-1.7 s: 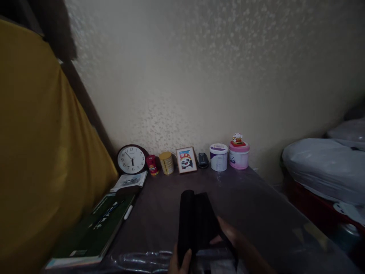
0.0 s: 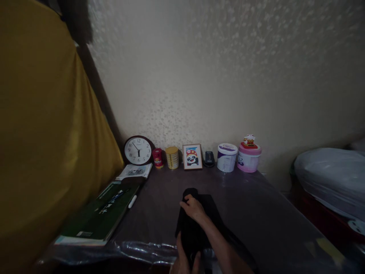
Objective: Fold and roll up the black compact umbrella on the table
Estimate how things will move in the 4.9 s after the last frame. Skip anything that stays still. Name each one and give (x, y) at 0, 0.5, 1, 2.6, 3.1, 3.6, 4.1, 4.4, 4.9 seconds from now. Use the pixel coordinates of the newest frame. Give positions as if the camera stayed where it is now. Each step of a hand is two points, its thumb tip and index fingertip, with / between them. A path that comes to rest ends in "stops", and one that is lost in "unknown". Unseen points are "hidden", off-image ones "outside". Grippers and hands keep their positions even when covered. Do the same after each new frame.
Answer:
left hand: (192, 250)/(178, 233) (195, 262)/(191, 231) (194, 260)/(190, 237) (192, 258)/(180, 234) stops
right hand: (182, 203)/(183, 200) (185, 207)/(182, 205) (190, 218)/(185, 216) (219, 207)/(213, 207) unknown

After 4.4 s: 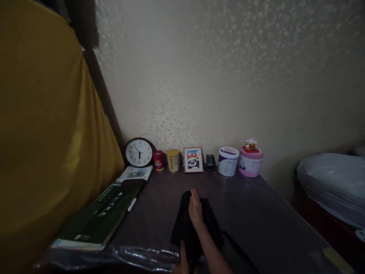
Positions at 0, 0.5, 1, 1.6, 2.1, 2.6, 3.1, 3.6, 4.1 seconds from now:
right hand: (191, 197)/(190, 190) (181, 211)/(183, 202) (179, 232)/(177, 220) (178, 248)/(172, 234) (176, 248)/(171, 234) (218, 233)/(212, 228) (224, 222)/(215, 219) (206, 215)/(203, 213) (197, 206)/(195, 200)

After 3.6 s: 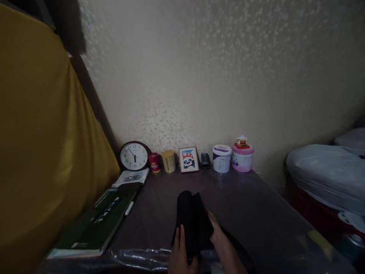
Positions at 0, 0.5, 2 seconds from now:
right hand: (201, 211)/(198, 209) (193, 203)/(191, 198) (179, 223)/(176, 213)

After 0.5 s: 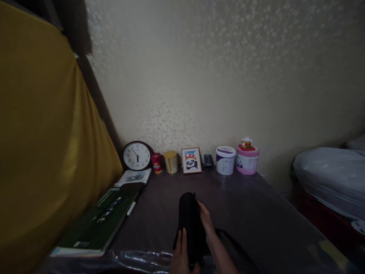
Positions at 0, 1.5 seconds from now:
right hand: (195, 206)/(194, 200) (181, 227)/(178, 216)

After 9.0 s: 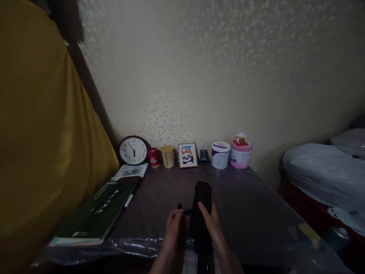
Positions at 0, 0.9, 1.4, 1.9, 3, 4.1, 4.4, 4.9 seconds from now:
right hand: (202, 203)/(206, 198) (199, 206)/(205, 199) (200, 206)/(205, 199) (205, 206)/(207, 200) (206, 208)/(205, 203) (203, 210)/(202, 212) (204, 213)/(202, 215) (198, 210)/(197, 214)

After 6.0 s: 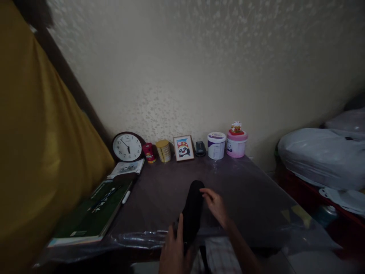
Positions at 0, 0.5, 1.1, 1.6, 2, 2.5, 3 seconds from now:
black compact umbrella: (192, 212) (193, 211) (193, 210) (189, 210) (188, 209) (187, 210) (186, 208)
left hand: (188, 244)/(180, 215) (183, 236)/(188, 213) (185, 241)/(183, 215) (177, 238)/(172, 214) (173, 227)/(171, 210) (166, 239)/(169, 212) (169, 230)/(159, 207)
right hand: (205, 195)/(199, 190) (189, 203)/(183, 199) (217, 194)/(213, 193) (221, 199)/(218, 196) stops

